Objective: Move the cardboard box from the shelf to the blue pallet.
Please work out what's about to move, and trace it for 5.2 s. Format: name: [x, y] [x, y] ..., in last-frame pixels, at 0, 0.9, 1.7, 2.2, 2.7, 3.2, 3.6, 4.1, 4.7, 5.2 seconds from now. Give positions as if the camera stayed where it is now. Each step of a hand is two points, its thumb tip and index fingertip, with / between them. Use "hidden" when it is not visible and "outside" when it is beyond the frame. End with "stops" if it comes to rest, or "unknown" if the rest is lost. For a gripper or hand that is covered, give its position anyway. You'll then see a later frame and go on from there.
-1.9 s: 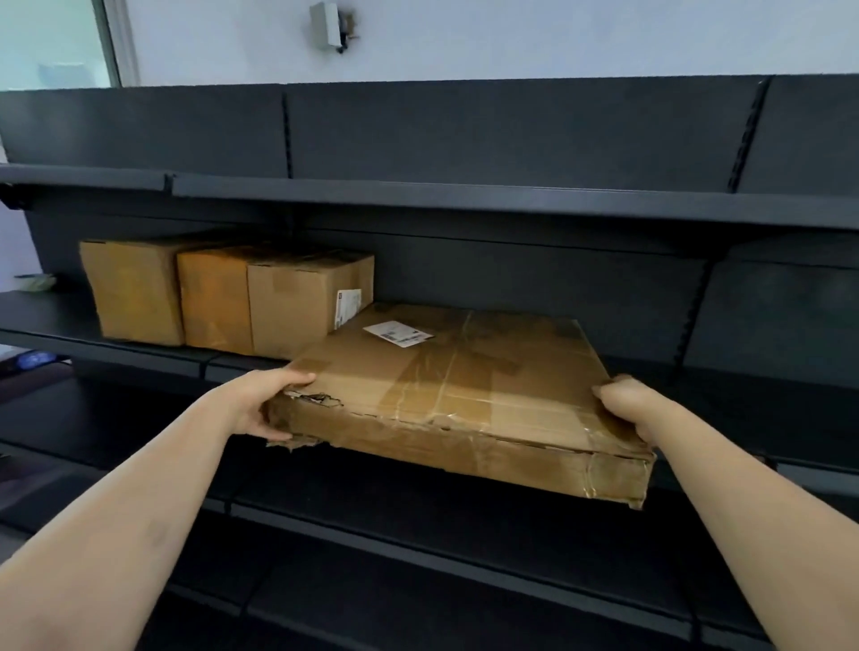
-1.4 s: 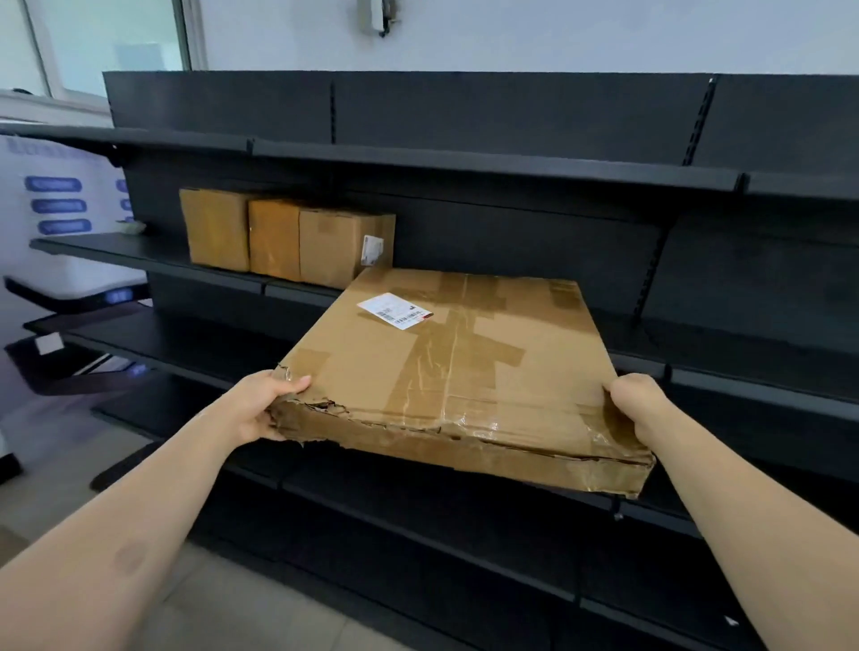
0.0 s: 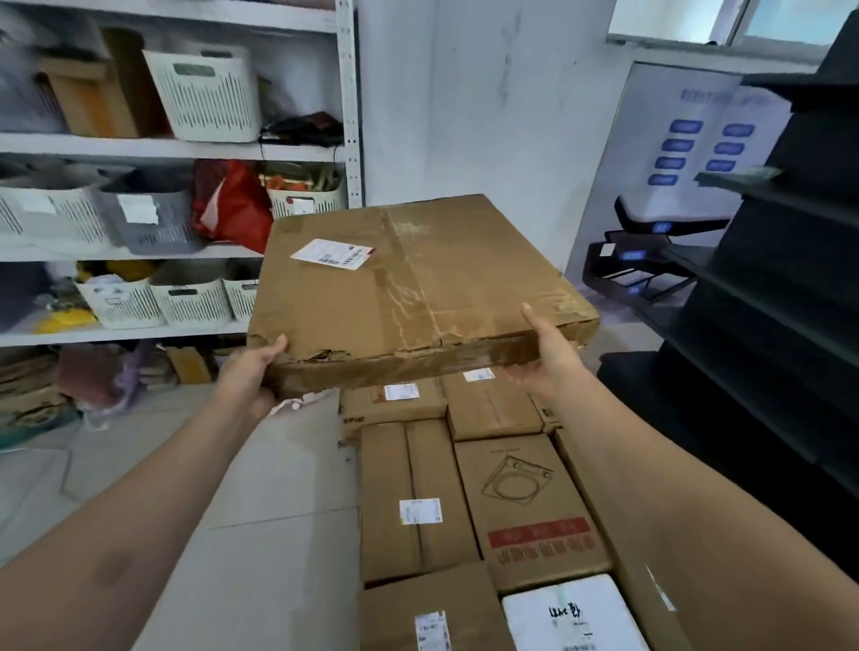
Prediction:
large flat worn cardboard box: [409, 289] [404, 382] [399, 377] [406, 376] stops
left hand: [292, 338]/[290, 335] [341, 386]/[340, 386] [358, 366]/[357, 366] [395, 276]/[399, 276] [772, 216]/[772, 224] outside outside outside outside outside
right hand: [515, 305]/[521, 325] [437, 389]/[442, 389] [448, 374]/[449, 374] [519, 291]/[515, 291] outside outside outside outside outside outside

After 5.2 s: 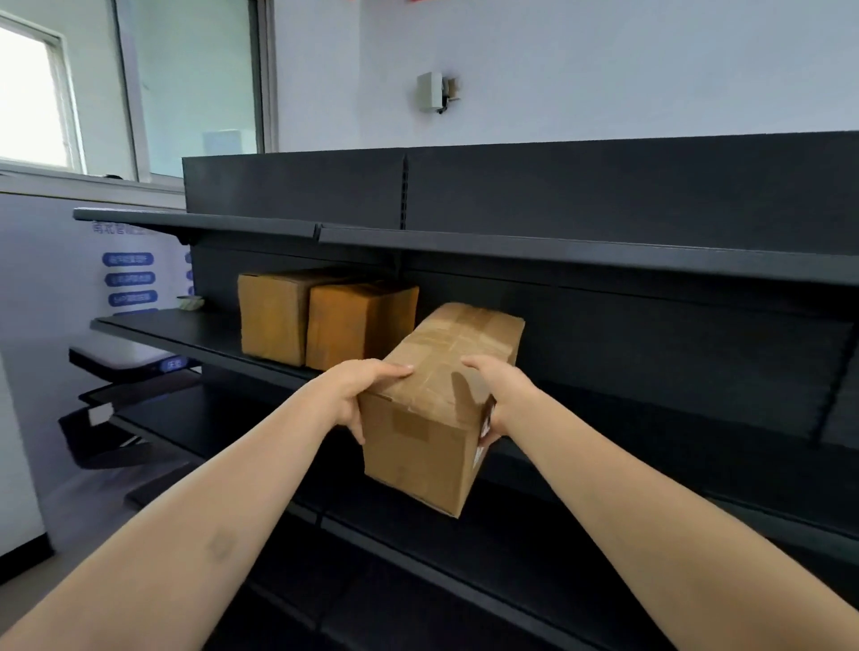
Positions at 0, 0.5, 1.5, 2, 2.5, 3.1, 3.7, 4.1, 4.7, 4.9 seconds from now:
small brown box with clear tape: [440, 403] [328, 643] hidden hidden hidden hidden hidden hidden hidden hidden
left hand: [415, 367]/[383, 374] outside unknown
right hand: [459, 361]/[488, 379] [335, 590]/[420, 584] unknown

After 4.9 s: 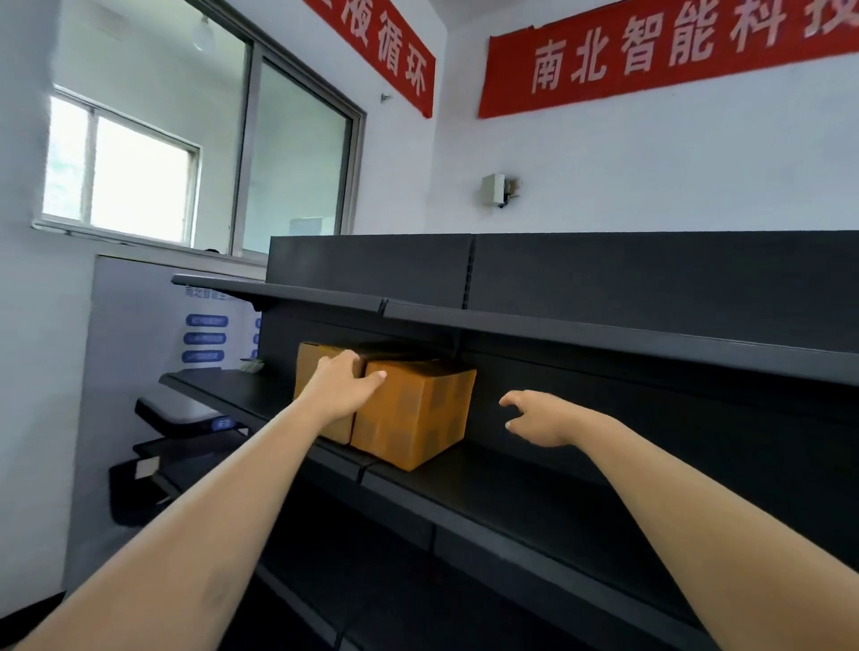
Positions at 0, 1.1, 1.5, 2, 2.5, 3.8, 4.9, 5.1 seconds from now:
orange-taped box: [413, 409] [440, 450] outside hidden hidden hidden hidden hidden
left hand: [386, 375]/[367, 353] [399, 390]/[363, 383] outside/[98, 610] unknown
right hand: [509, 419]/[500, 394] [503, 386]/[506, 397] [440, 614]/[453, 589] unknown

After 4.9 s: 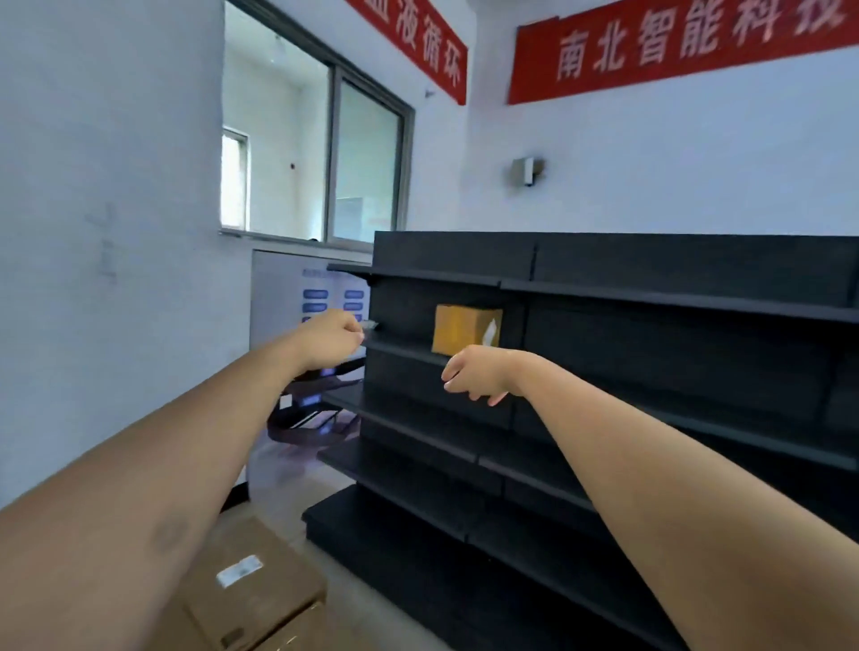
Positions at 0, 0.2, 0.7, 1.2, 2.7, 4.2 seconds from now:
brown box with yellow tape cross: [467, 329] [467, 329] [467, 329] [467, 329] [479, 371] outside
left hand: [358, 333]/[365, 341] [482, 328]/[481, 337] [542, 329]/[532, 323] [496, 322]/[484, 309] [458, 348]/[450, 342] outside
right hand: [450, 383]/[445, 380] [571, 377]/[556, 372] [629, 353]/[614, 351] [554, 332]/[548, 329] [522, 341]/[523, 348] outside

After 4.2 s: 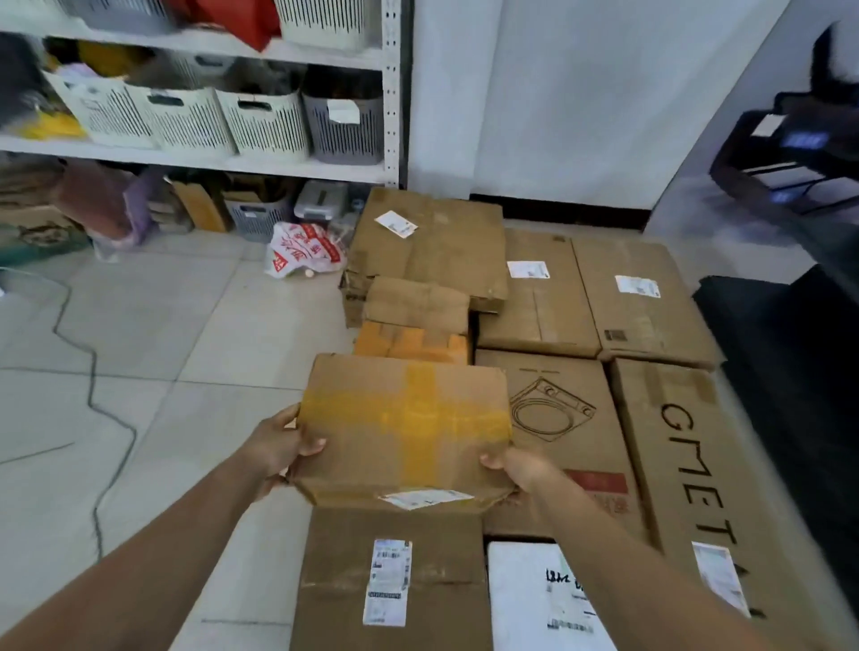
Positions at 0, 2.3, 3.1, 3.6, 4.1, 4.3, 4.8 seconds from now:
left hand: [324, 443]/[316, 407] outside/[585, 566] outside/[444, 604] outside/[464, 602] outside/[464, 608] outside/[464, 612] outside/[472, 612]
right hand: [477, 462]/[485, 459] outside outside/[573, 615] outside/[561, 614] outside/[605, 614] outside/[597, 611] [603, 636]/[610, 607]

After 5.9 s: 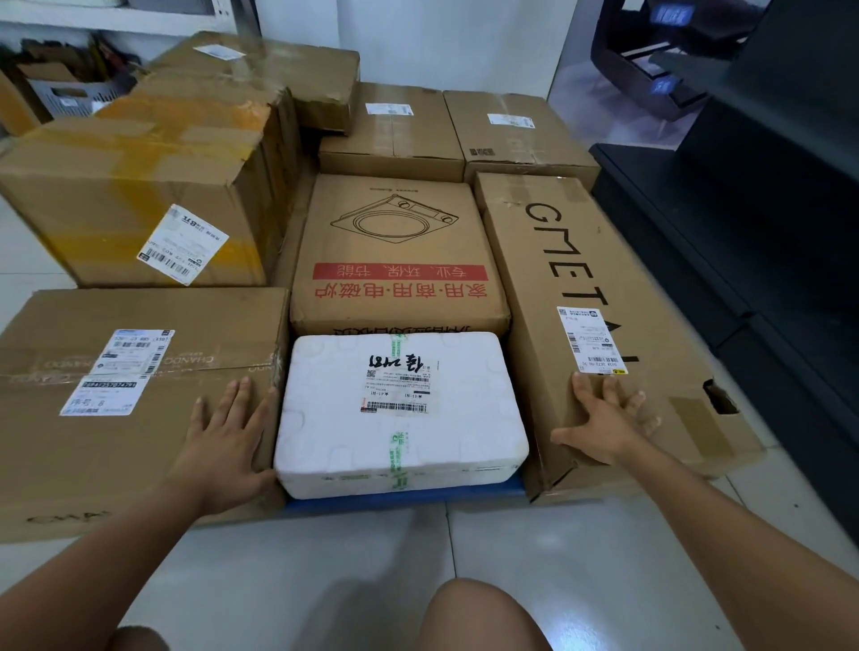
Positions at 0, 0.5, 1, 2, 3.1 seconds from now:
left hand: [282, 467]/[259, 384] [294, 459]/[297, 373] [268, 416]/[229, 365] [283, 366]/[242, 309] [197, 222]/[169, 150]
right hand: [549, 433]/[576, 373] [547, 434]/[575, 374] [539, 424]/[581, 381] [380, 308]/[402, 280] [358, 313]/[389, 274]

